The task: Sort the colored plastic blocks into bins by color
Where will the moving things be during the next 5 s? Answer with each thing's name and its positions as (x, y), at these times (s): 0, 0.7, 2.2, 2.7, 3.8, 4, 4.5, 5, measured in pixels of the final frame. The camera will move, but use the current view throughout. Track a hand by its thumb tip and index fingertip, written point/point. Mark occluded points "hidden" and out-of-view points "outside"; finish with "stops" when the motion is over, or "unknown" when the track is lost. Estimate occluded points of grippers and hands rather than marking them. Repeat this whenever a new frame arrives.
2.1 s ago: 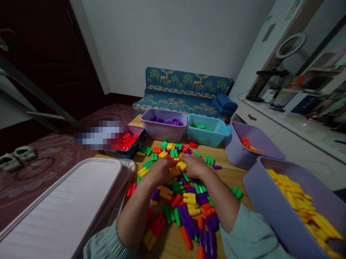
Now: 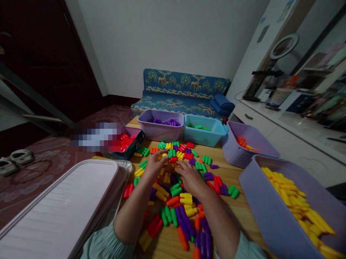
yellow plastic blocks: hidden (185, 161) (196, 154) (205, 153) (274, 157) (284, 165) hidden hidden
left hand: (170, 155)/(169, 152) (163, 146)/(173, 147) (184, 151)/(185, 146) (184, 163)/(184, 159) (199, 162)/(200, 159) (207, 167)/(205, 155) (209, 167)/(208, 163) (189, 152)/(198, 149)
right hand: (184, 177)/(172, 171) (188, 161)/(185, 158) (193, 154)/(192, 155) (205, 150)/(204, 155) (280, 155)/(265, 153) (294, 168)/(278, 158) (295, 171)/(278, 161) (214, 150)/(212, 149)

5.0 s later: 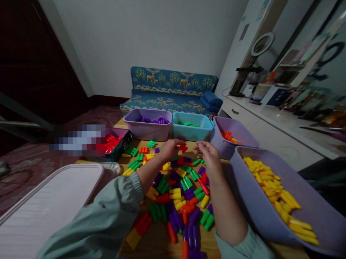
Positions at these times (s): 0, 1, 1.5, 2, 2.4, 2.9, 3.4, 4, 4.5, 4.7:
purple plastic blocks: hidden hidden (165, 160) (165, 158) (190, 154) (169, 156) (173, 155) (181, 163) stops
left hand: (177, 148)/(185, 145) (171, 157)/(170, 161) (170, 160)/(170, 162) (172, 158)/(170, 157) (168, 164)/(163, 160) (156, 145)/(165, 145) (165, 152)/(169, 149) (155, 181)/(159, 173) (155, 174)/(161, 169) (159, 166)/(162, 159)
right hand: (199, 144)/(197, 144) (182, 150)/(181, 149) (181, 153)/(182, 152) (168, 165)/(171, 162) (182, 155)/(186, 154) (170, 160)/(170, 156) (173, 156)/(175, 155) (180, 165)/(181, 164) (182, 168)/(180, 162) (183, 165)/(182, 160)

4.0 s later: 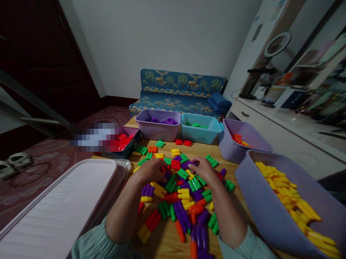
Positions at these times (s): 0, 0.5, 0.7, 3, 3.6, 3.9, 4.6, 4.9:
red plastic block cluster: (179, 142) (179, 142) (179, 142) hidden hidden hidden (175, 154) (178, 159)
red plastic block cluster: (188, 143) (188, 143) (188, 143) (179, 142) (190, 153) (193, 158) (183, 157) (185, 158)
left hand: (164, 180)/(169, 172) (165, 173)/(171, 169) (168, 166)/(172, 158) (176, 135)/(181, 135) (177, 146)/(177, 145) (177, 146)/(177, 146) (174, 152)/(175, 154) (174, 158)/(178, 155)
right hand: (189, 165)/(190, 165) (191, 169)/(189, 162) (192, 165)/(191, 161) (181, 141)/(179, 141) (192, 154)/(188, 151) (194, 161)/(191, 156) (178, 157)/(181, 153) (180, 162)/(180, 155)

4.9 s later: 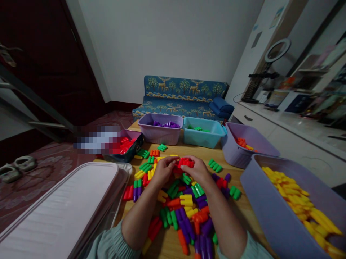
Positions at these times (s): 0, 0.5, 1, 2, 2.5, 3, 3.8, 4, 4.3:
red plastic block cluster: (180, 163) (178, 169) (170, 156) (171, 155) (170, 155) (171, 156) (170, 156) (172, 157) (172, 158)
red plastic block cluster: (188, 163) (190, 165) (185, 161) (183, 160) stops
left hand: (177, 162)/(180, 159) (177, 173)/(184, 167) (173, 157)/(171, 150) (173, 160)/(170, 148) (174, 160)/(172, 150) (176, 160)/(173, 154) (172, 158)/(172, 158) (173, 159)/(173, 159) (171, 161)/(171, 156)
right hand: (182, 166)/(183, 159) (186, 169)/(185, 165) (181, 160)/(181, 159) (176, 164)/(178, 155) (177, 163)/(178, 154) stops

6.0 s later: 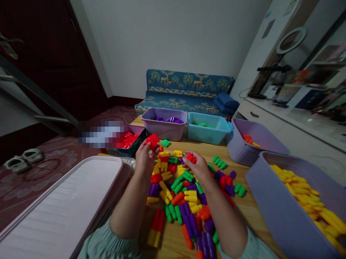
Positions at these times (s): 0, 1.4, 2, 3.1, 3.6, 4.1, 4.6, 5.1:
red plastic block cluster: (153, 141) (137, 140) hidden hidden hidden hidden hidden hidden
red plastic block cluster: (191, 158) (188, 156) (182, 153) (137, 136) hidden hidden hidden hidden
left hand: (153, 143)/(150, 141) (149, 139)/(145, 132) (184, 157)/(183, 151) (140, 138)/(138, 140) (129, 142)/(125, 141) (140, 142)/(138, 140) (172, 163)/(174, 156) (173, 164)/(179, 157)
right hand: (183, 157)/(185, 153) (184, 157)/(187, 149) (181, 154)/(182, 147) (180, 155)/(179, 150) (180, 156)/(179, 152) (180, 156)/(180, 152) (191, 178)/(189, 169) (185, 177)/(183, 168)

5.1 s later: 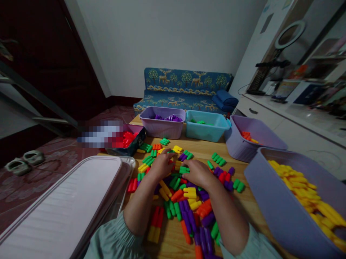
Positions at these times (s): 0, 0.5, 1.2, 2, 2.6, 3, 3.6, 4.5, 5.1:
green plastic blocks: (184, 170) (184, 167) (181, 159) (180, 154) (184, 155) (182, 156) (179, 153) (179, 153) (170, 153)
left hand: (172, 162)/(178, 155) (170, 163)/(176, 155) (172, 154)/(175, 153) (177, 151)/(178, 151) (181, 154)/(181, 152) (184, 161)/(183, 152) (181, 153)/(176, 151) (180, 153)/(179, 150) (177, 152)/(174, 151)
right hand: (184, 175)/(182, 166) (183, 172)/(182, 164) (179, 164)/(179, 156) (177, 158)/(178, 152) (180, 159)/(180, 156) (181, 163)/(180, 153) (180, 161)/(177, 154) (179, 159)/(177, 158) (217, 160)/(214, 153)

